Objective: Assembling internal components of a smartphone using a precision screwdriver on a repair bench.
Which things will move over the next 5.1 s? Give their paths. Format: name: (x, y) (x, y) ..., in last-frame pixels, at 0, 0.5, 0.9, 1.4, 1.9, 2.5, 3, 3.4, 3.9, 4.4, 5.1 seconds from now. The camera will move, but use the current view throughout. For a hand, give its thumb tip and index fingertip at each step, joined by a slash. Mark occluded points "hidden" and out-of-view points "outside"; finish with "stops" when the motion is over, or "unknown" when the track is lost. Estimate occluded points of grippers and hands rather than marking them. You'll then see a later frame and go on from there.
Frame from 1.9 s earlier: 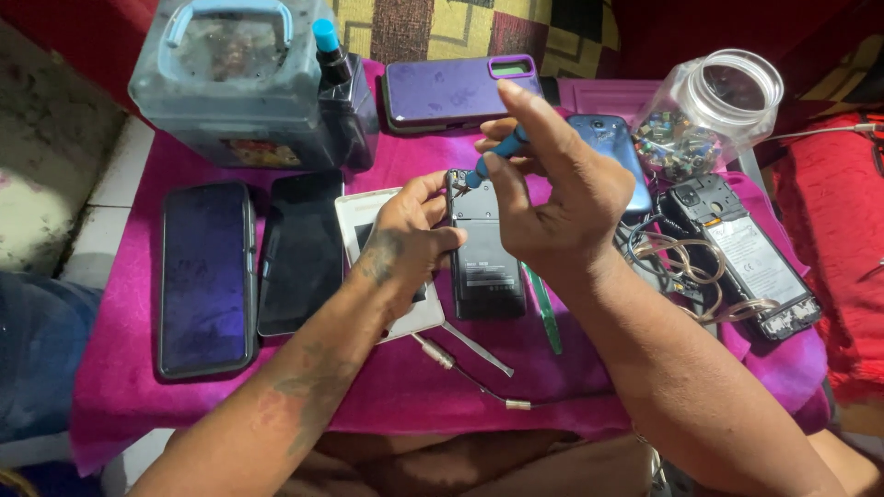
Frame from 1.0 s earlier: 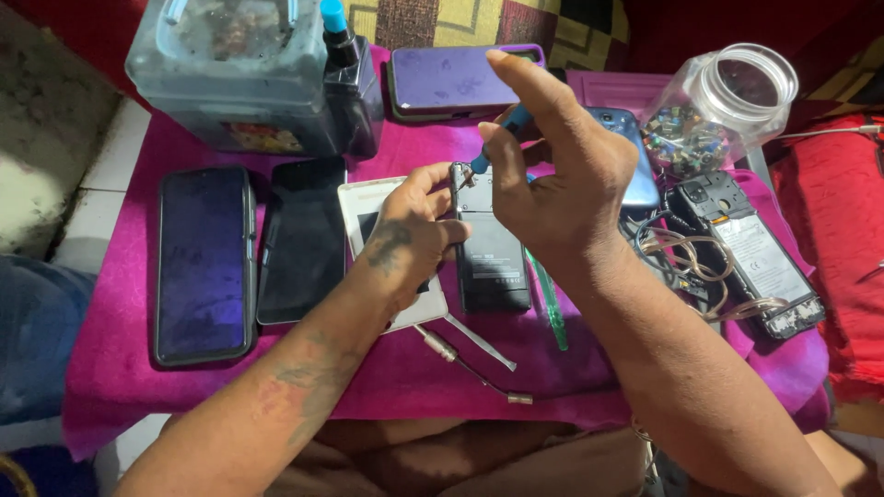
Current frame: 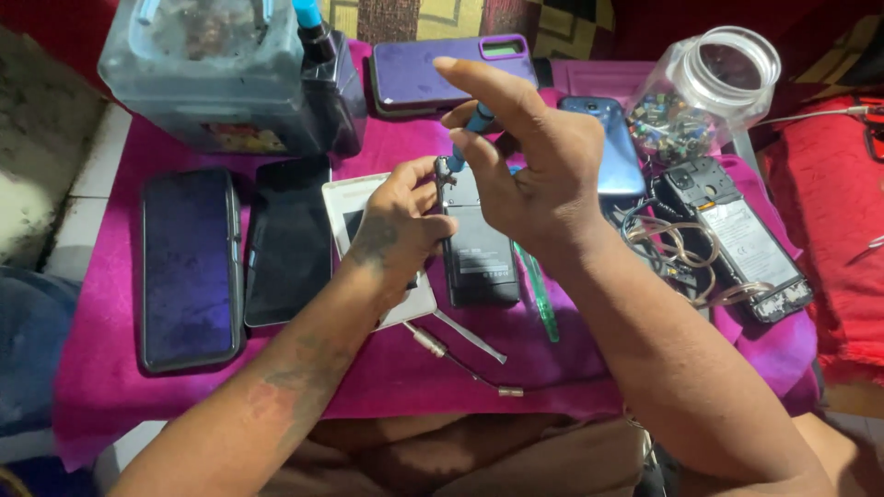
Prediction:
right hand: (458, 125)/(453, 72) (471, 131)/(449, 84) (475, 121)/(465, 46) (466, 113)/(464, 59) (465, 148)/(448, 73) (450, 125)/(452, 65) (459, 135)/(453, 72) (480, 126)/(492, 31) (475, 128)/(499, 29) (472, 117)/(495, 36) (476, 115)/(487, 38)

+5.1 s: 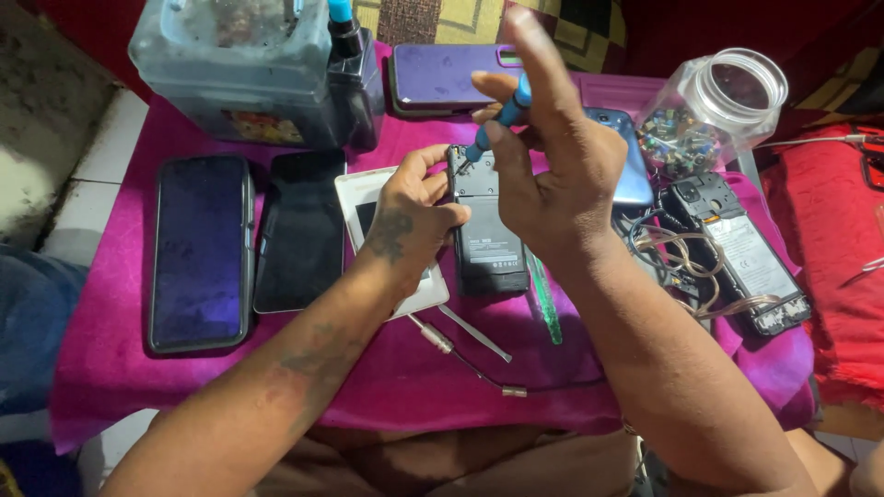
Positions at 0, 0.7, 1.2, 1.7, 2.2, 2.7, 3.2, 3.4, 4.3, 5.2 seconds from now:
blue precision screwdriver: (497, 124) (498, 123) (498, 123) (515, 119) (564, 95) (569, 99) (559, 105) (559, 106) (521, 142) (546, 133)
left hand: (466, 213)/(461, 150) (464, 211)/(458, 146) (468, 213)/(464, 147) (468, 215)/(460, 144) (475, 212)/(451, 132) (467, 173)/(478, 175) (467, 177)/(476, 184) (467, 178)/(474, 187) (476, 170)/(479, 190) (470, 165)/(474, 193)
right hand: (501, 111)/(520, 36) (498, 109)/(508, 50) (487, 115)/(508, 51) (516, 110)/(580, 24) (583, 79)/outside (596, 78)/outside (585, 83)/(649, 1) (586, 84)/(645, 2) (515, 135)/(543, 80) (549, 121)/(608, 61)

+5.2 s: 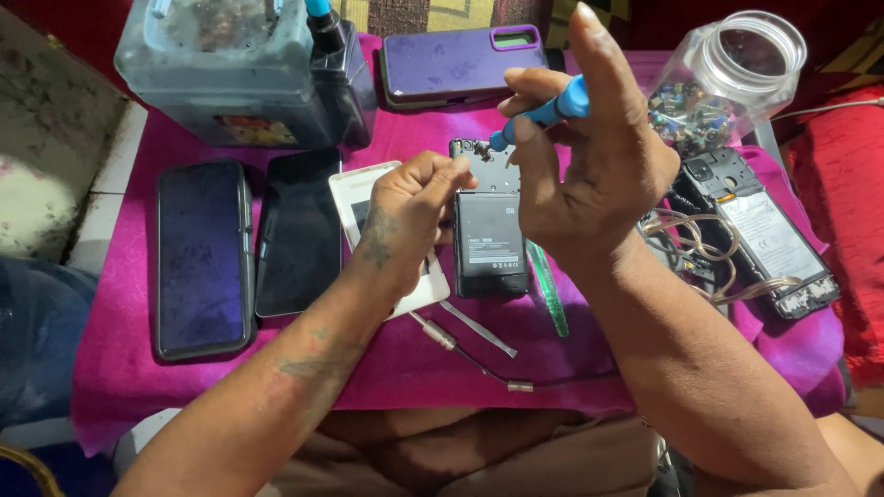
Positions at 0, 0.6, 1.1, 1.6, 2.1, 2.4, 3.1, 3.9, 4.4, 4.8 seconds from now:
blue precision screwdriver: (532, 120) (579, 78) (575, 95) (526, 130) (513, 139) (514, 136) (515, 137) (515, 138) (507, 140) (501, 139)
left hand: (464, 158)/(469, 187) (461, 170)/(457, 177) (463, 203)/(439, 134) (469, 210)/(460, 142) (466, 215)/(443, 135) (474, 211)/(441, 132) (476, 206)/(437, 130) (477, 206)/(436, 128) (475, 206)/(434, 128) (462, 204)/(428, 129)
right hand: (537, 107)/(591, 37) (606, 44)/outside (599, 69)/outside (535, 109)/(592, 24) (525, 116)/(565, 39) (520, 114)/(559, 38) (517, 117)/(559, 44) (513, 117)/(556, 46) (510, 115)/(538, 54) (511, 115)/(531, 54)

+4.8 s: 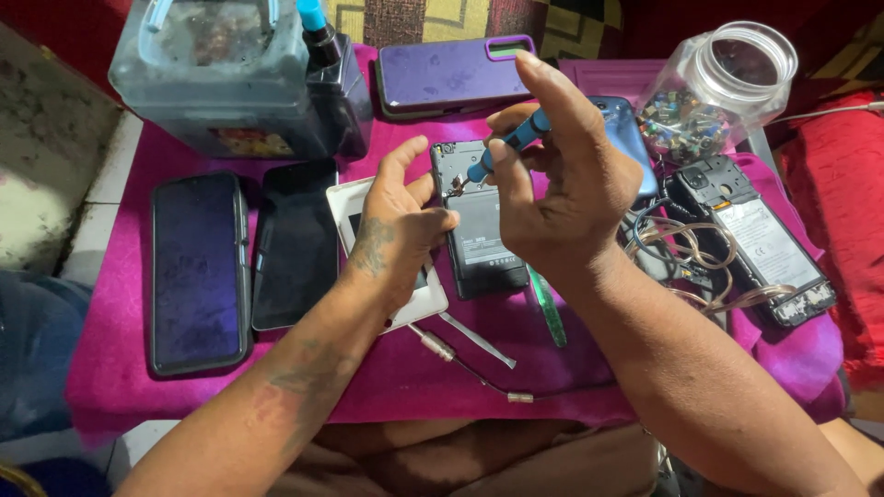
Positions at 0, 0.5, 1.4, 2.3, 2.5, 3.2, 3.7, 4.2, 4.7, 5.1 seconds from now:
blue precision screwdriver: (497, 152) (507, 149) (545, 124) (523, 167) (530, 142) (521, 140) (509, 142) (501, 145) (497, 145) (494, 139)
opened black smartphone with dark battery: (478, 220) (481, 220) (477, 217) (474, 196) (473, 196) (475, 198) (477, 201) (479, 206) stops
left hand: (459, 215)/(424, 139) (464, 227)/(444, 140) (456, 213)/(449, 155) (483, 206)/(457, 123) (469, 214)/(471, 155) (461, 196)/(471, 160) (464, 199)/(477, 163) (465, 197)/(477, 157) (468, 202)/(479, 152) (463, 211)/(478, 166)
right hand: (507, 128)/(527, 69) (516, 123)/(543, 62) (554, 90)/(587, 19) (493, 131)/(487, 112) (518, 105)/(532, 30) (526, 118)/(566, 61) (517, 120)/(549, 67) (498, 130)/(523, 80) (486, 131)/(503, 86) (489, 133)/(492, 86)

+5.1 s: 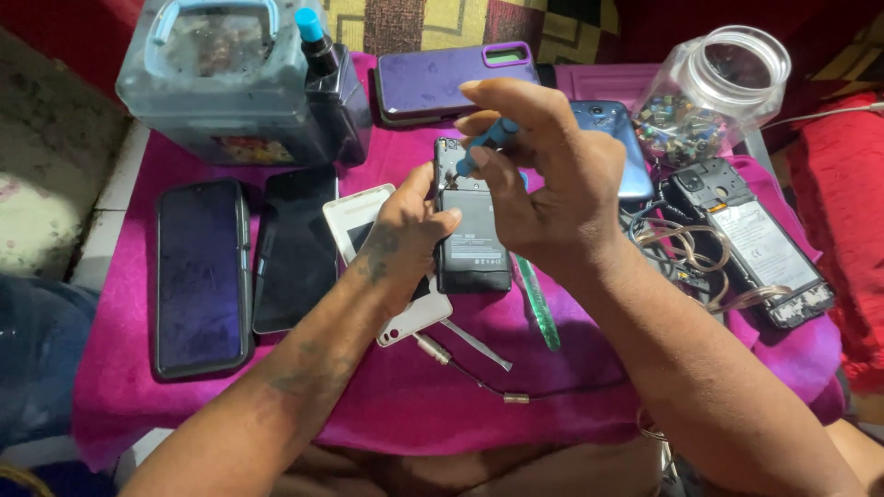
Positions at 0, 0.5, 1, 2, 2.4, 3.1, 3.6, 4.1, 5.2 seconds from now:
blue precision screwdriver: (482, 146) (479, 150) (479, 148) (478, 150) (486, 145) (499, 137) (502, 144) (514, 142) (537, 117)
left hand: (458, 216)/(473, 172) (456, 220)/(473, 176) (456, 217)/(477, 172) (458, 211)/(470, 167) (460, 214)/(468, 163) (459, 216)/(469, 169) (463, 212)/(470, 164) (465, 211)/(469, 159) (458, 181)/(478, 195)
right hand: (477, 140)/(479, 95) (469, 138)/(472, 91) (479, 135)/(473, 73) (469, 136)/(471, 88) (477, 142)/(489, 70) (492, 117)/(519, 39) (503, 129)/(521, 51) (519, 121)/(570, 28) (564, 94)/(599, 19)

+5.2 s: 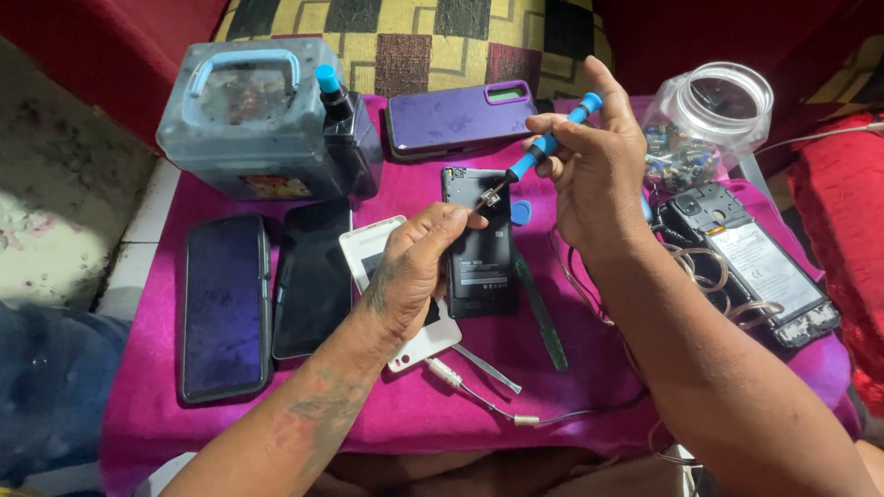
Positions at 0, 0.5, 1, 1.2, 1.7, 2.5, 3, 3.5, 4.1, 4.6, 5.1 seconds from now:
blue precision screwdriver: (536, 150) (535, 155) (520, 171) (518, 173) (518, 177) (517, 177) (517, 176) (516, 176) (516, 176) (518, 176) (571, 137)
left hand: (463, 212)/(482, 224) (465, 219)/(469, 230) (470, 225)/(479, 232) (472, 228)/(483, 236) (475, 230)/(486, 230) (478, 233)/(490, 228) (470, 223)/(485, 224) (468, 223)/(479, 225) (477, 232)/(481, 224) (480, 232)/(482, 224) (452, 213)/(445, 165)
right hand: (559, 131)/(589, 62) (555, 134)/(583, 61) (532, 144)/(550, 57) (531, 144)/(549, 57) (521, 149)/(544, 62) (519, 152)/(545, 60) (520, 146)/(547, 61) (518, 145)/(547, 60) (518, 146)/(545, 61) (519, 146)/(550, 58) (599, 100)/(660, 27)

